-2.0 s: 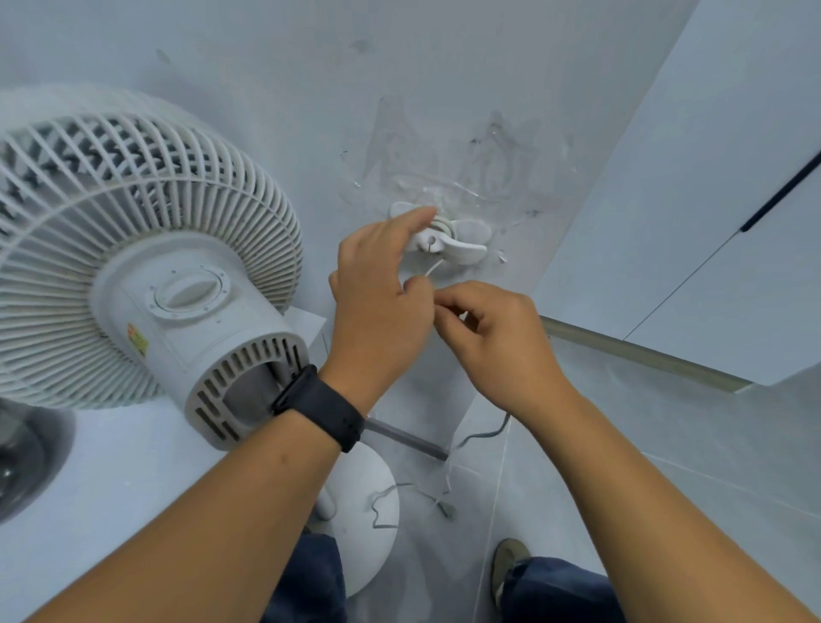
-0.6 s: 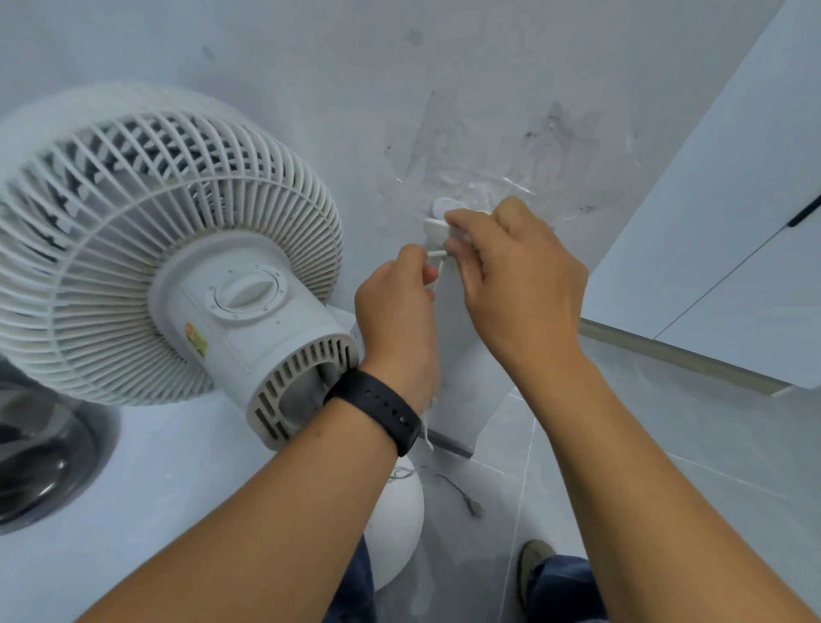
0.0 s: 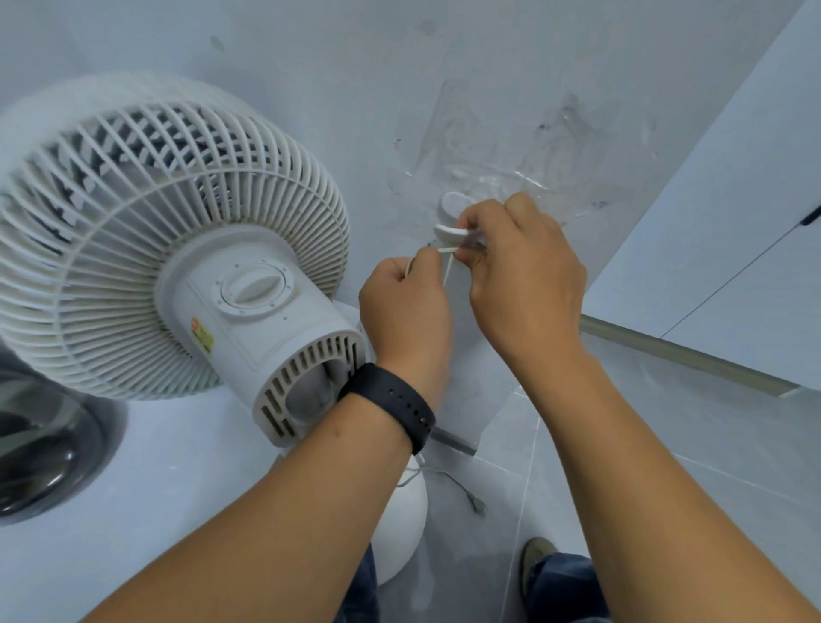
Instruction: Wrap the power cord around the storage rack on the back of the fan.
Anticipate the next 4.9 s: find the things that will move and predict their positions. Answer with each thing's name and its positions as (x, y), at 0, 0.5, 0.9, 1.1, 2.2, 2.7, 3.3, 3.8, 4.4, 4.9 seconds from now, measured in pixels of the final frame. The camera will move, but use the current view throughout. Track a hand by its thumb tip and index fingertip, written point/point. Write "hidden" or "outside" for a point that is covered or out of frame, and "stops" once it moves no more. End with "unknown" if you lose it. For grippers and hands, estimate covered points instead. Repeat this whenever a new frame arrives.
white power cord with plug: (445, 251) (424, 226) (478, 216) (489, 245) (532, 243) (493, 261) (481, 252) (443, 255) (435, 210) (472, 203)
left hand: (429, 257)/(431, 284) (405, 224)/(435, 236) (463, 221)/(473, 238) (469, 223)/(478, 230) (489, 270)/(496, 202) (472, 268)/(480, 195) (475, 268)/(480, 269) (431, 250)/(408, 289) (414, 221)/(440, 233) (469, 220)/(489, 217)
right hand: (476, 243)/(468, 230) (468, 245)/(457, 220) (478, 253)/(471, 262) (483, 256)/(476, 268) (549, 255)/(539, 257) (495, 277)/(498, 300) (508, 272)/(480, 254) (463, 230)/(453, 211) (470, 233)/(458, 226) (491, 259)/(493, 247)

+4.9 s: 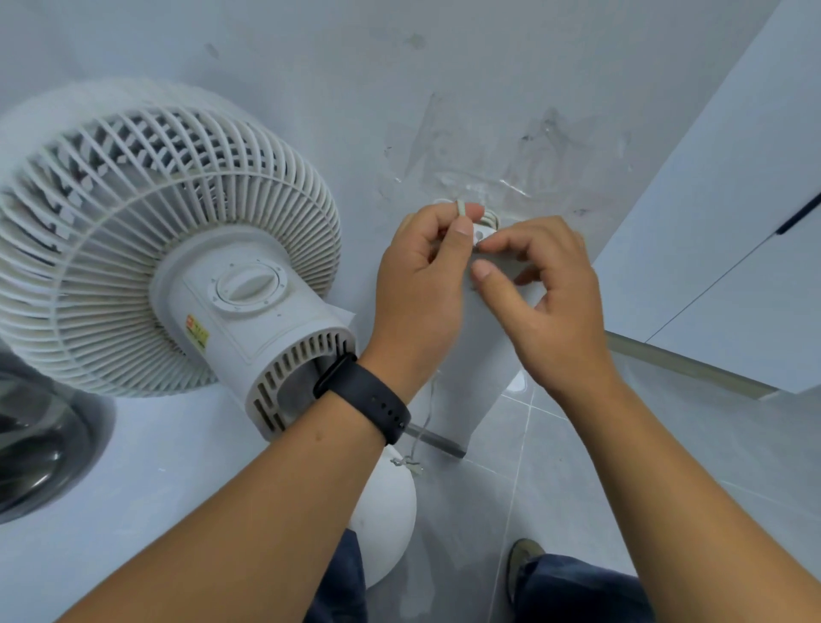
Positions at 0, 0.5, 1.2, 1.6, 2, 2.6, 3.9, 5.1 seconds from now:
white power cord with plug: (462, 209) (514, 201) (524, 207) (499, 224) (477, 263) (466, 268) (400, 242) (500, 204)
left hand: (459, 226)/(478, 223) (469, 256)/(474, 208) (471, 277)/(473, 211) (470, 281)/(473, 203) (447, 272)/(456, 206) (482, 275)/(469, 267) (413, 228)/(402, 208) (474, 279)/(461, 210)
right hand: (479, 264)/(481, 253) (546, 219)/(545, 217) (554, 235)/(543, 221) (533, 276)/(519, 261) (488, 277)/(478, 265) (480, 277)/(477, 257) (458, 244)/(447, 236) (525, 215)/(524, 218)

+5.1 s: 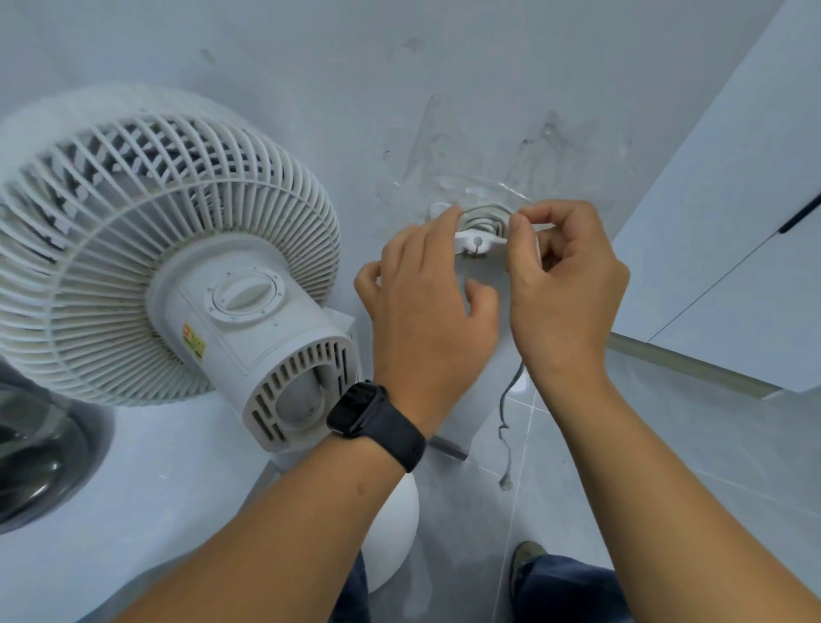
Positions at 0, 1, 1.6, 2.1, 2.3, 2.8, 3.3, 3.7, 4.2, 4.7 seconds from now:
white power cord with plug: (498, 209) (487, 224) (460, 274) (431, 253) (428, 256) (404, 239) (434, 208) (473, 230) (497, 208) (493, 227)
left hand: (473, 284)/(459, 215) (474, 282)/(470, 207) (462, 283)/(455, 271) (432, 252)/(409, 250) (408, 246)/(387, 244) (383, 236)/(364, 222) (409, 230)/(395, 192) (437, 218)/(422, 193) (476, 279)/(467, 204) (487, 282)/(487, 209)
right hand: (524, 219)/(522, 223) (477, 291)/(462, 300) (480, 312)/(465, 268) (471, 253)/(456, 220) (458, 242)/(444, 218) (448, 254)/(442, 239) (456, 265)/(452, 272) (476, 251)/(458, 265) (538, 232)/(529, 223) (495, 291)/(482, 291)

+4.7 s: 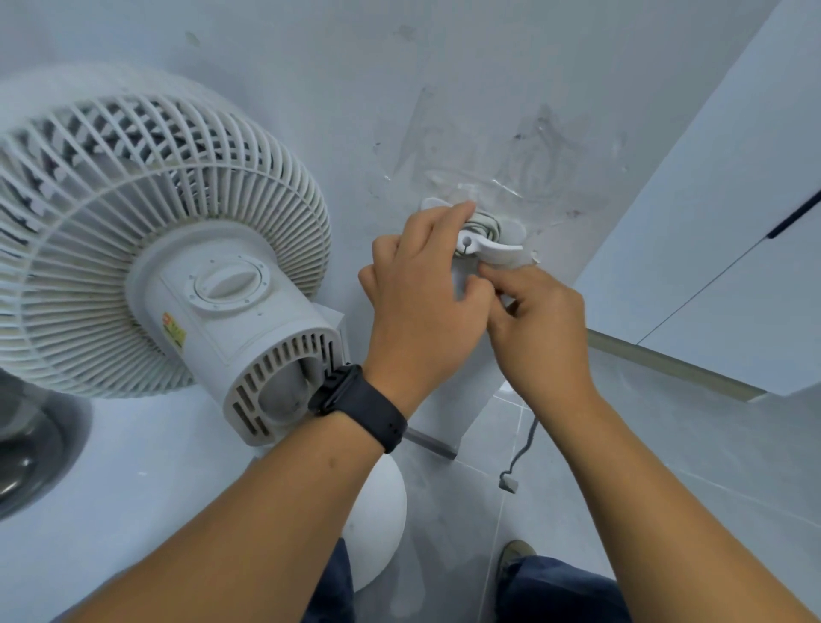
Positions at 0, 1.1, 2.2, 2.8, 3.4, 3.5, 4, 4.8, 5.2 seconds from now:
white power cord with plug: (485, 225) (441, 260) (419, 221) (473, 226) (487, 216) (489, 216) (489, 213) (487, 229) (471, 261)
left hand: (477, 280)/(478, 206) (431, 255)/(410, 250) (405, 228)/(389, 206) (453, 224)/(439, 213) (455, 278)/(450, 207) (460, 286)/(452, 205) (455, 282)/(443, 201) (468, 289)/(463, 212) (443, 269)/(456, 212)
right hand: (485, 289)/(472, 289) (485, 255)/(460, 223) (454, 247)/(441, 212) (489, 241)/(474, 229) (520, 231)/(523, 231) (523, 238)/(518, 225) (541, 251)/(536, 239) (524, 279)/(516, 287) (483, 283)/(466, 273)

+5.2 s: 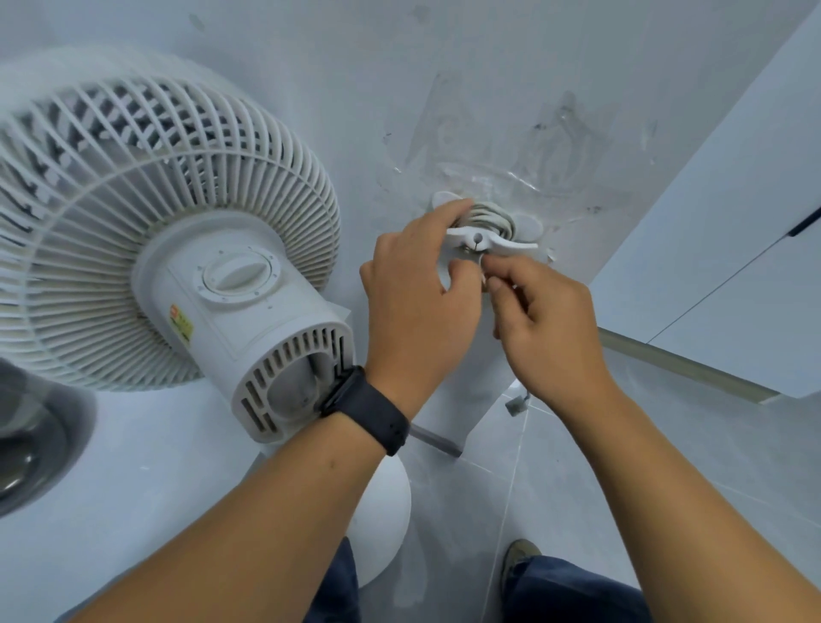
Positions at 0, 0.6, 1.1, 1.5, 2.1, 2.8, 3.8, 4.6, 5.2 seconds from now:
white power cord with plug: (485, 257) (466, 259) (402, 256) (413, 245) (473, 209) (488, 209) (501, 210) (486, 264) (473, 266)
left hand: (456, 265)/(470, 204) (451, 261)/(446, 299) (431, 242)/(405, 287) (396, 230)/(402, 259) (404, 202)/(422, 231) (466, 199)/(470, 229) (463, 268)/(460, 205) (469, 277)/(469, 238) (477, 276)/(459, 244)
right hand: (497, 279)/(479, 269) (507, 277)/(479, 255) (469, 232)/(446, 198) (447, 243)/(452, 228) (461, 238)/(449, 210) (466, 263)/(460, 255) (553, 245)/(549, 242) (498, 270)/(492, 273) (521, 259)/(490, 261)

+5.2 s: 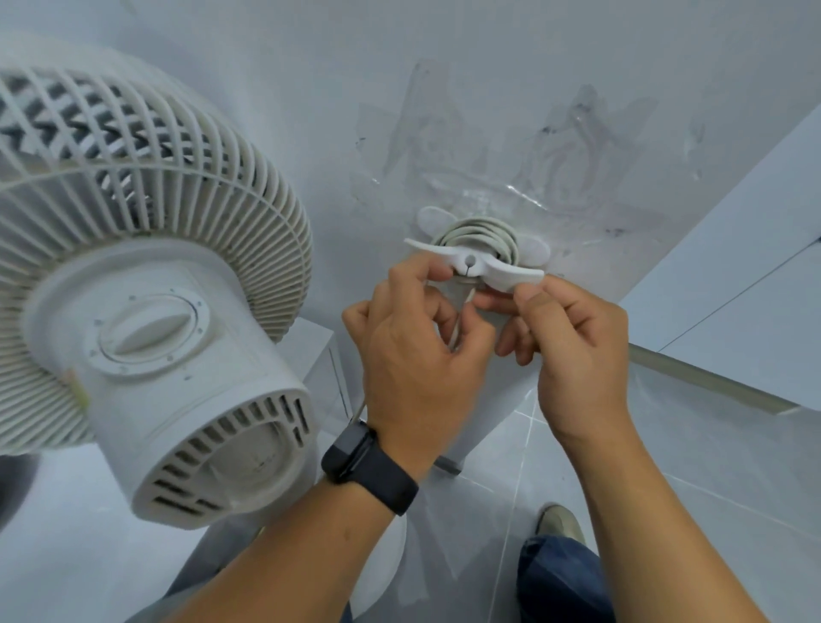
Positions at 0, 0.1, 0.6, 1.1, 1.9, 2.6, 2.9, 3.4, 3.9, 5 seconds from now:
white power cord with plug: (468, 298) (471, 296) (465, 279) (447, 296) (396, 261) (411, 201) (400, 202) (435, 210) (448, 212) (467, 197)
left hand: (473, 308)/(451, 273) (469, 304)/(446, 272) (473, 283)/(445, 284) (427, 307)/(412, 286) (406, 252)/(332, 224) (414, 224)/(377, 207) (406, 226)/(384, 212) (411, 232)/(392, 209) (442, 229)/(440, 196) (470, 198)/(464, 169)
right hand: (526, 289)/(489, 291) (528, 280)/(498, 294) (494, 297)/(457, 217) (477, 274)/(480, 217) (474, 272)/(474, 214) (491, 259)/(493, 212) (488, 262)/(489, 208) (460, 253)/(442, 242) (484, 255)/(499, 213) (504, 241)/(497, 209)

